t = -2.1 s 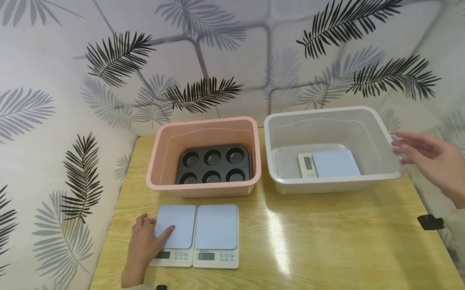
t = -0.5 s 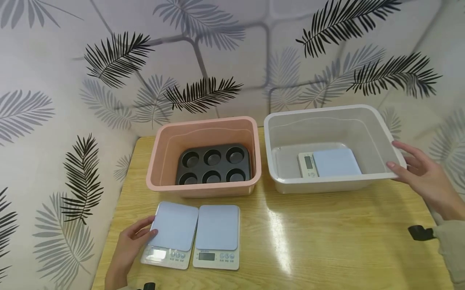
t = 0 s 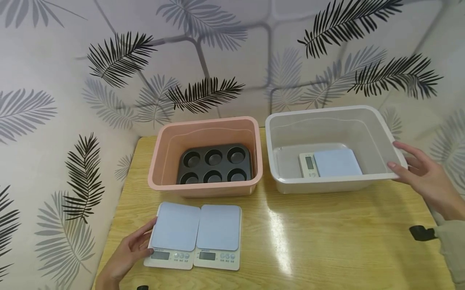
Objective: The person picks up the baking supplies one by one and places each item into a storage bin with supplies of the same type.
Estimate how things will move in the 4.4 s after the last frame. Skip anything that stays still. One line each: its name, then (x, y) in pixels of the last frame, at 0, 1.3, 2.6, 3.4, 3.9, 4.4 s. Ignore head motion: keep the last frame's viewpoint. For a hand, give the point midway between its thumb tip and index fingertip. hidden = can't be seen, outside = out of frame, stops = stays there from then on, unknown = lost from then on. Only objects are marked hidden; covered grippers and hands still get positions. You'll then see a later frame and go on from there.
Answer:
white digital kitchen scale with pale blue platform: (174, 235) (178, 237) (221, 182) (271, 157) (305, 141) (329, 138)
left hand: (163, 227) (163, 225) (201, 167) (246, 140) (277, 121) (300, 116)
right hand: (379, 153) (383, 154) (389, 159) stops

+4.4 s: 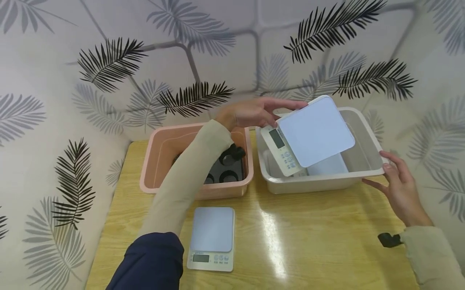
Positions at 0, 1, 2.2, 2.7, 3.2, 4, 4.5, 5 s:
white digital kitchen scale with pale blue platform: (308, 137) (325, 150) (292, 158) stops
left hand: (287, 118) (309, 134) (325, 134) (319, 135) (307, 141) (280, 157) (260, 168) (247, 178)

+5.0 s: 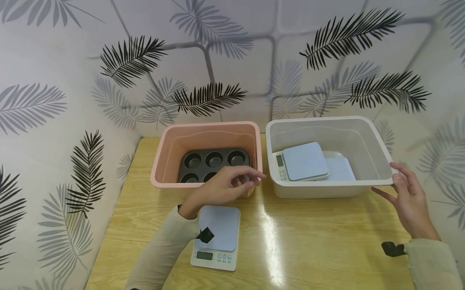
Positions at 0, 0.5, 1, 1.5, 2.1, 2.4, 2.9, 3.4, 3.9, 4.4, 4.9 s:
left hand: (258, 178) (240, 186) (231, 195) (225, 203) (216, 209) (211, 211) (206, 211) (205, 213) (204, 217) (202, 213) (206, 225)

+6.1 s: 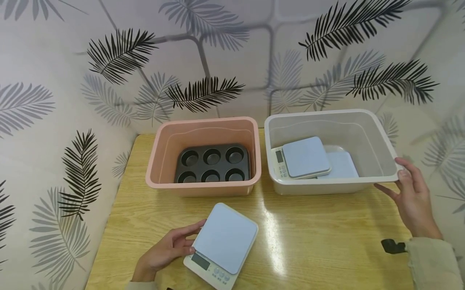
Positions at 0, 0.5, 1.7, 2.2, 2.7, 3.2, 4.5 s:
white digital kitchen scale with pale blue platform: (222, 246) (217, 243) (220, 208) (224, 190) (237, 175) (249, 160) (296, 141)
left hand: (204, 229) (199, 223) (200, 191) (203, 175) (215, 161) (226, 145) (272, 123)

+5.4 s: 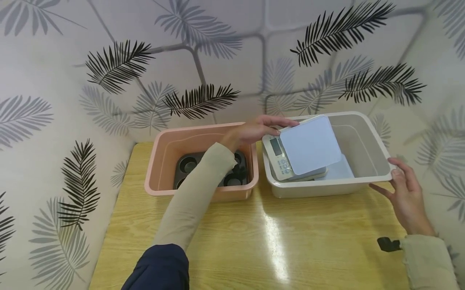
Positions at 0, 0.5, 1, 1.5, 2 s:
white digital kitchen scale with pale blue platform: (302, 149) (306, 158) (298, 163) stops
left hand: (284, 130) (293, 140) (298, 134) (294, 140) unknown

